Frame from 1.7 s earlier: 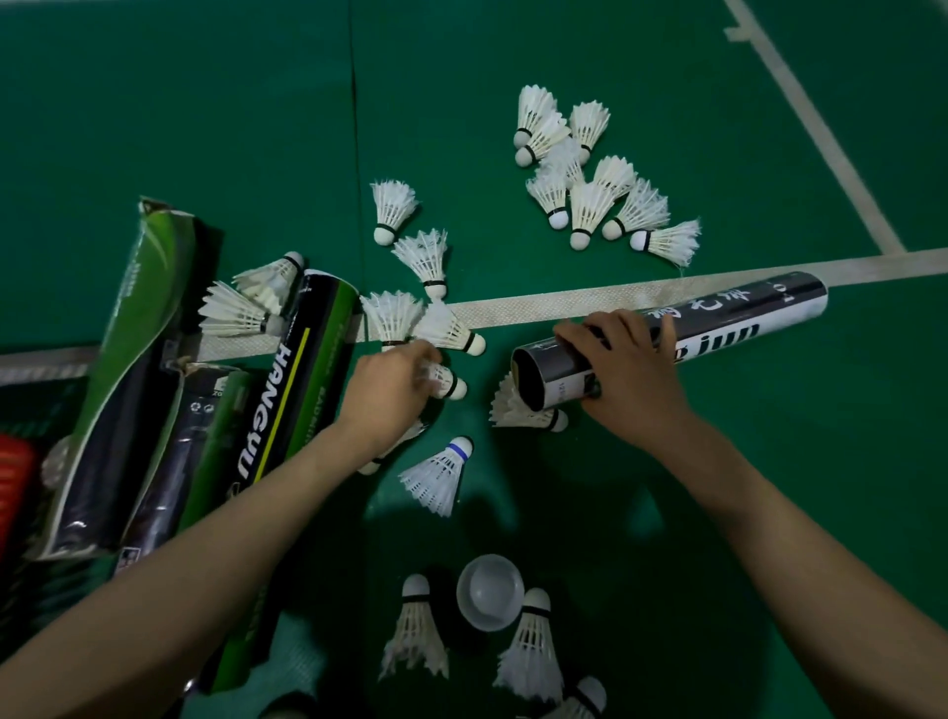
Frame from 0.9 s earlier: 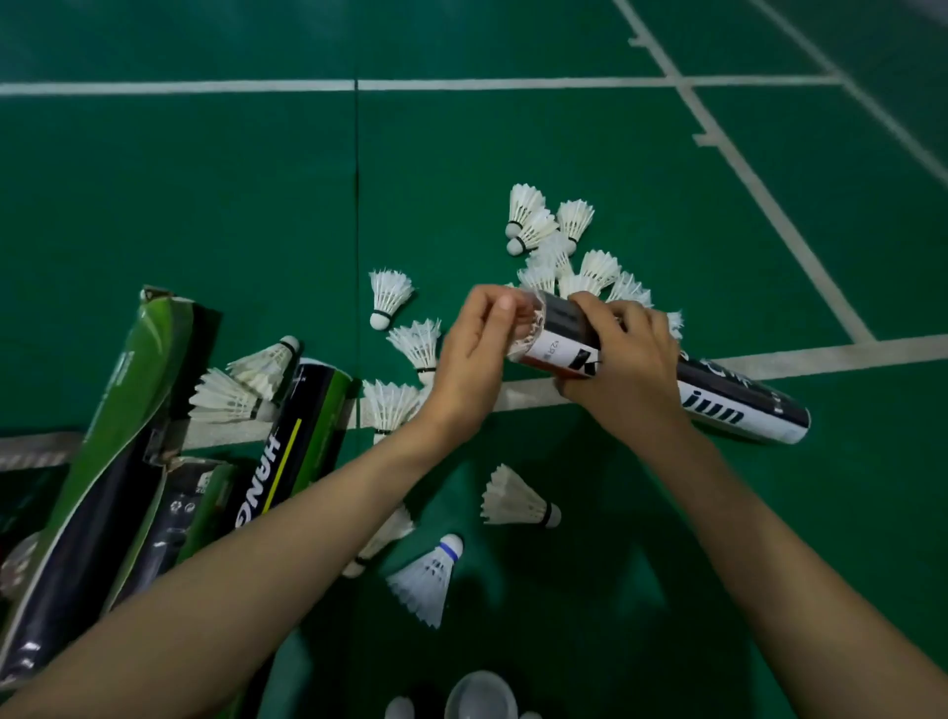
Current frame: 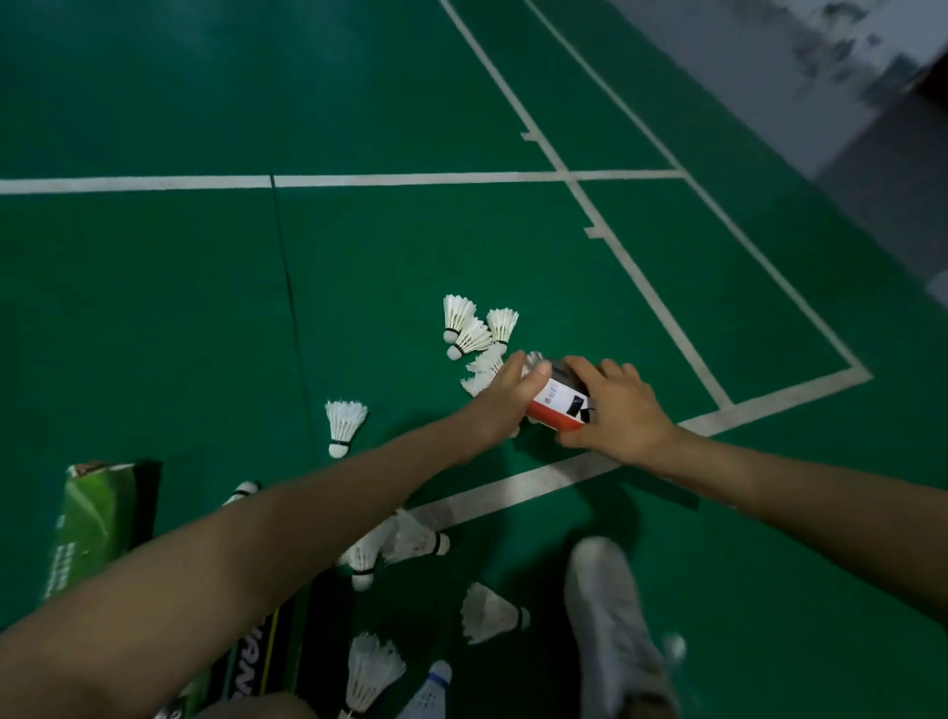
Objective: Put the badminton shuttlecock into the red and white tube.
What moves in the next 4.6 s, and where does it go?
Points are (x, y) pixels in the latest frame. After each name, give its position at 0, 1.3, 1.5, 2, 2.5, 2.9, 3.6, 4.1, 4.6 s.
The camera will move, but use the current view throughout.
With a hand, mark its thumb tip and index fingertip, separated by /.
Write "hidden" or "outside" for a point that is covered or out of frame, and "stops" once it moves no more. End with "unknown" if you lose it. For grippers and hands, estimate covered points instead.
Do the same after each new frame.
red, white and black shuttlecock tube: (607, 420) (656, 463) (660, 464) (661, 463) (665, 463) (664, 466) (678, 471) (692, 475) (684, 488)
white feather shuttlecock: hidden (537, 354) (560, 376) (578, 381) hidden hidden hidden hidden hidden
white feather shuttlecock: (480, 384) (480, 384) (480, 384) (480, 384) (483, 404) (532, 387) (580, 383) hidden hidden
white feather shuttlecock: (554, 395) (554, 395) (554, 395) (554, 395) (554, 395) (554, 395) (554, 395) (554, 395) (513, 414)
left hand: (544, 362)/(555, 375) (523, 360)/(517, 370) (555, 383)/(541, 364) (559, 374)/(569, 367) (489, 407)/(473, 398) (543, 394)/(539, 385) (586, 387)/(584, 377) (556, 405)/(549, 368) (516, 415)/(505, 419)
right hand: (553, 435)/(559, 355) (571, 442)/(583, 384) (576, 443)/(589, 385) (575, 436)/(591, 379) (575, 429)/(593, 377) (573, 442)/(589, 386) (593, 447)/(610, 389) (602, 430)/(629, 388) (589, 465)/(607, 416)

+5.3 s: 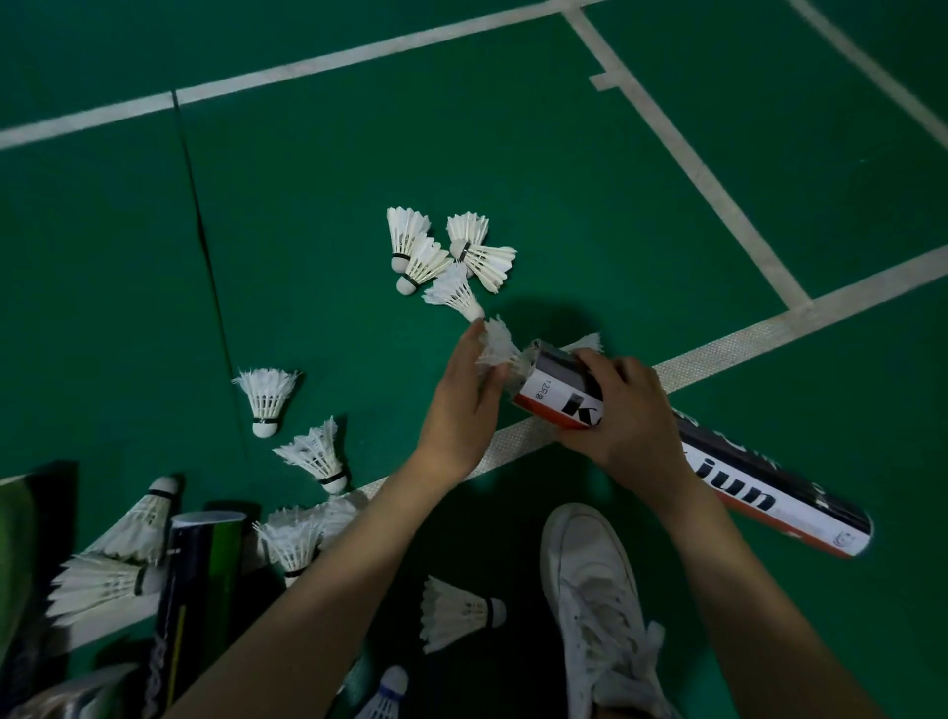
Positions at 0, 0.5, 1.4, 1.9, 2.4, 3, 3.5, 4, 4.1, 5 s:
red, white and black shuttlecock tube: (693, 455) (707, 445) (749, 438) (676, 450) (675, 437) (665, 416) (668, 446) (672, 445) (686, 449) (696, 415)
white feather shuttlecock: (502, 348) (557, 336) hidden hidden hidden hidden hidden hidden hidden hidden
white feather shuttlecock: (587, 345) (571, 351) (553, 357) (479, 350) hidden hidden hidden hidden hidden hidden
white feather shuttlecock: (453, 292) (453, 292) (453, 292) (453, 292) (453, 292) (465, 318) (452, 332) hidden hidden hidden
white feather shuttlecock: (489, 264) (489, 264) (489, 264) (489, 264) (489, 264) (489, 264) (489, 264) (489, 264) (489, 264) (491, 290)
left hand: (501, 363)/(481, 322) (560, 344)/(553, 309) (538, 365)/(529, 345) (474, 344)/(476, 337) (502, 305)/(514, 299) (454, 333)/(443, 318) (447, 331)/(456, 321) (508, 320)/(507, 310) (528, 337)/(524, 322) (466, 291)/(492, 264)
right hand: (552, 425)/(575, 355) (567, 414)/(593, 334) (618, 377)/(662, 313) (536, 417)/(555, 338) (529, 400)/(552, 320) (527, 376)/(555, 302) (531, 414)/(544, 336) (533, 417)/(548, 338) (532, 421)/(549, 345) (558, 369)/(592, 297)

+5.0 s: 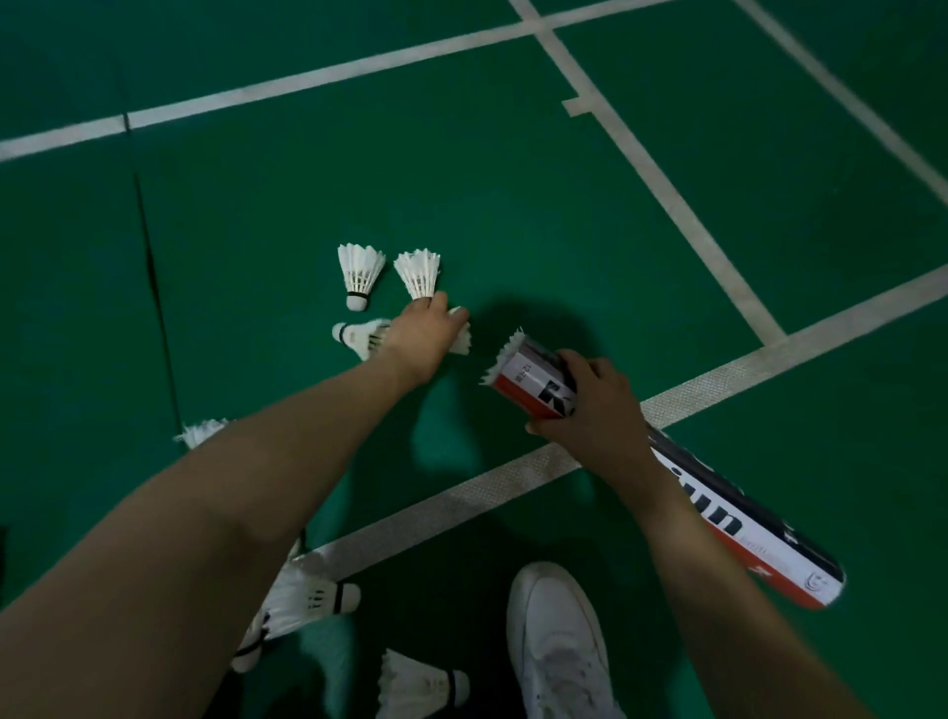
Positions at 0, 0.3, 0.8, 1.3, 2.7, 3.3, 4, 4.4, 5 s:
red, white and black shuttlecock tube: (667, 474) (658, 491) (628, 508) (589, 460) (576, 465) (580, 429) (578, 430) (561, 458) (541, 467)
white feather shuttlecock: (456, 332) (419, 331) (437, 399) hidden hidden hidden hidden hidden hidden
white feather shuttlecock: (358, 274) (358, 274) (358, 274) (358, 274) (358, 274) (350, 264) (363, 321) (334, 369) hidden
left hand: (431, 334)/(458, 303) (445, 341)/(410, 315) (424, 375)/(429, 353) (396, 343)/(403, 335) (393, 344)/(407, 321) (363, 309)/(346, 256) (369, 309)/(350, 314) (332, 355)/(317, 360) (346, 373)/(365, 338)
right hand: (524, 422)/(560, 344) (512, 451)/(540, 371) (480, 479)/(504, 390) (441, 424)/(472, 339) (424, 439)/(452, 348) (434, 380)/(471, 309) (430, 387)/(462, 318) (409, 432)/(441, 339) (392, 448)/(412, 352)

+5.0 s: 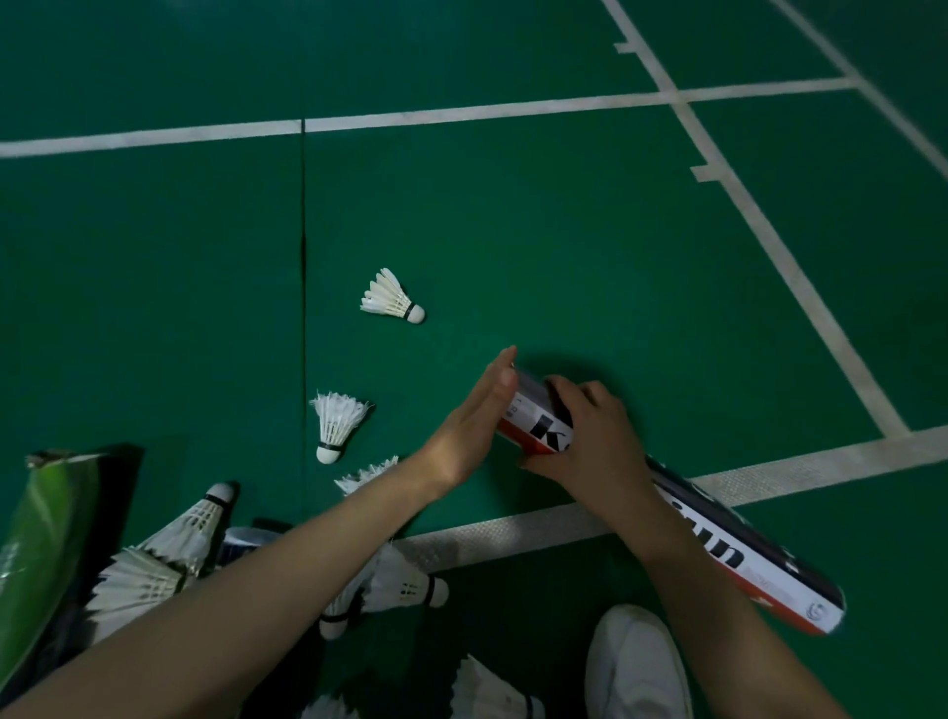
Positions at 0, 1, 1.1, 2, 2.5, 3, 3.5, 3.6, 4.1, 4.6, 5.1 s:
red, white and black shuttlecock tube: (670, 504) (651, 464) (647, 471) (617, 504) (597, 509) (602, 506) (538, 507) (528, 530) (519, 553) (557, 536) (598, 584)
white feather shuttlecock: (391, 298) (459, 320) (460, 330) hidden hidden hidden hidden hidden hidden hidden hidden
white feather shuttlecock: (336, 424) (336, 424) (336, 424) (336, 424) (345, 415) (374, 415) (348, 436) (357, 458) (335, 510) (386, 492) hidden
left hand: (508, 371)/(512, 346) (446, 319)/(437, 312) (451, 332)/(442, 323) (454, 399)/(442, 373) (336, 427)/(337, 377) (377, 397)/(370, 386) (360, 431)/(353, 374) (394, 478)/(357, 397) (374, 546)/(334, 515) (417, 528)/(378, 484) (357, 538)/(331, 501)
right hand: (516, 454)/(548, 367) (504, 409)/(535, 344) (500, 417)/(531, 347) (469, 478)/(485, 391) (446, 498)/(455, 412) (452, 489)/(468, 400) (404, 507)/(413, 402) (399, 521)/(408, 429) (404, 558)/(412, 472) (443, 543)/(446, 451) (455, 596)/(448, 500)

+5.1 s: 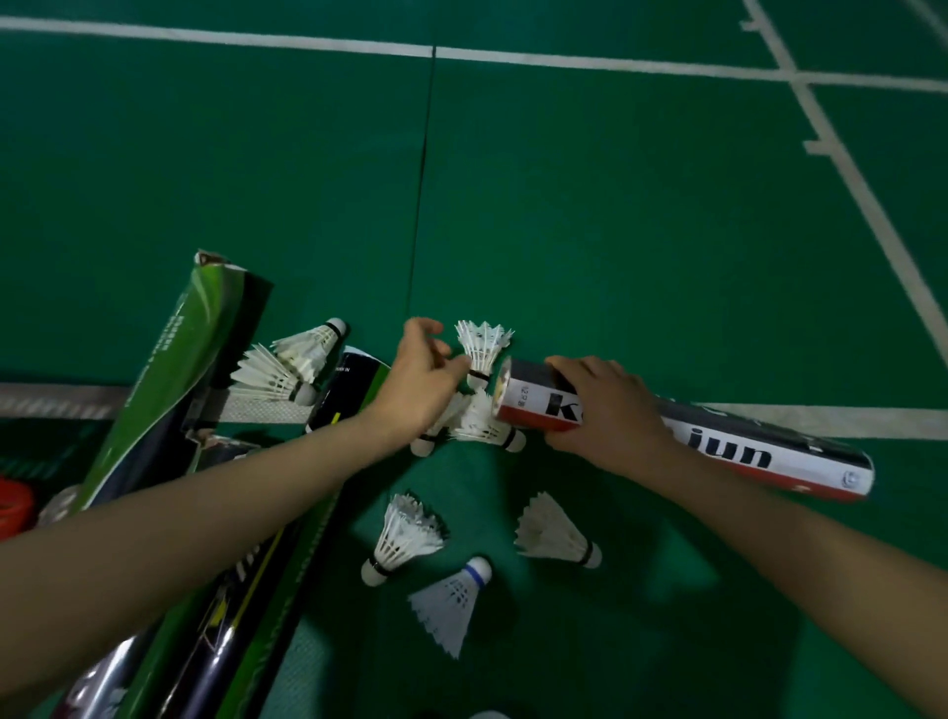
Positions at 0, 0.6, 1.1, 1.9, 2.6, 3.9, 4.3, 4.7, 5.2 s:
red, white and black shuttlecock tube: (681, 434) (707, 468) (711, 471) (700, 480) (713, 484) (704, 488) (701, 487) (693, 482) (706, 519)
white feather shuttlecock: (481, 350) (479, 321) (515, 420) (502, 422) (521, 428) hidden hidden hidden hidden
white feather shuttlecock: (484, 424) (484, 424) (484, 424) (487, 427) (489, 429) (506, 437) (506, 434) (481, 434) (468, 526)
left hand: (470, 354)/(450, 323) (473, 334)/(463, 332) (516, 441)/(516, 458) (531, 466)/(496, 420) (471, 424)/(489, 395) (535, 459)/(504, 414) (530, 455)/(508, 408) (464, 405)/(454, 379) (459, 495)/(454, 471)
right hand: (541, 431)/(546, 351) (564, 473)/(566, 392) (572, 471)/(582, 385) (552, 470)/(564, 386) (572, 477)/(583, 392) (562, 468)/(572, 390) (555, 468)/(567, 389) (552, 467)/(563, 382) (569, 551)/(557, 446)

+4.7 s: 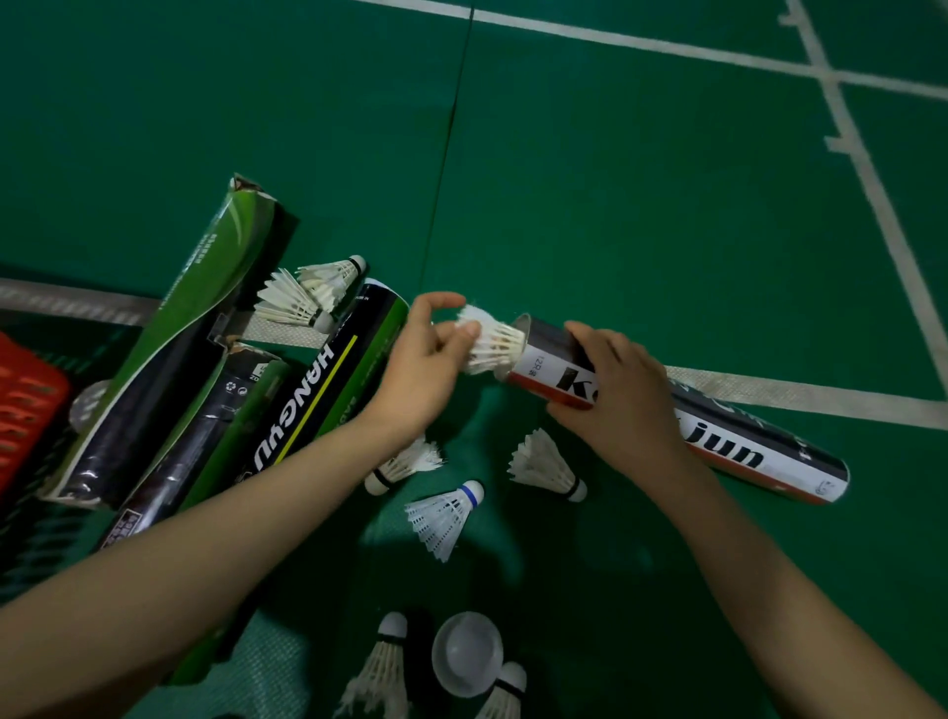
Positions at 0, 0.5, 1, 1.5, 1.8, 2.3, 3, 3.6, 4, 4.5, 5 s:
red, white and black shuttlecock tube: (677, 415) (685, 450) (666, 506) (670, 504) (674, 475) (651, 457) (635, 441) (577, 396) (552, 339) (505, 344) (317, 412)
translucent plastic tube cap: (467, 654) (467, 654) (474, 662) (473, 607) (439, 478) (455, 428) (462, 407) hidden hidden hidden hidden
white feather shuttlecock: (490, 342) (469, 426) (461, 440) stops
left hand: (475, 325)/(468, 302) (461, 414)/(459, 394) (464, 697)/(481, 637) (476, 608)/(487, 589) (436, 462)/(450, 440) (504, 437)/(477, 367) (540, 435)/(479, 323) (417, 382)/(409, 390) (366, 384)/(379, 391) (408, 407)/(386, 374) (324, 491)/(278, 411)
right hand: (549, 396)/(568, 320) (557, 473)/(555, 381) (546, 560)/(514, 463) (551, 552)/(523, 452) (530, 510)/(536, 402) (518, 481)/(518, 374) (503, 453)/(496, 363) (551, 424)/(539, 347) (528, 378)/(491, 308) (493, 370)/(449, 312) (357, 416)/(276, 360)

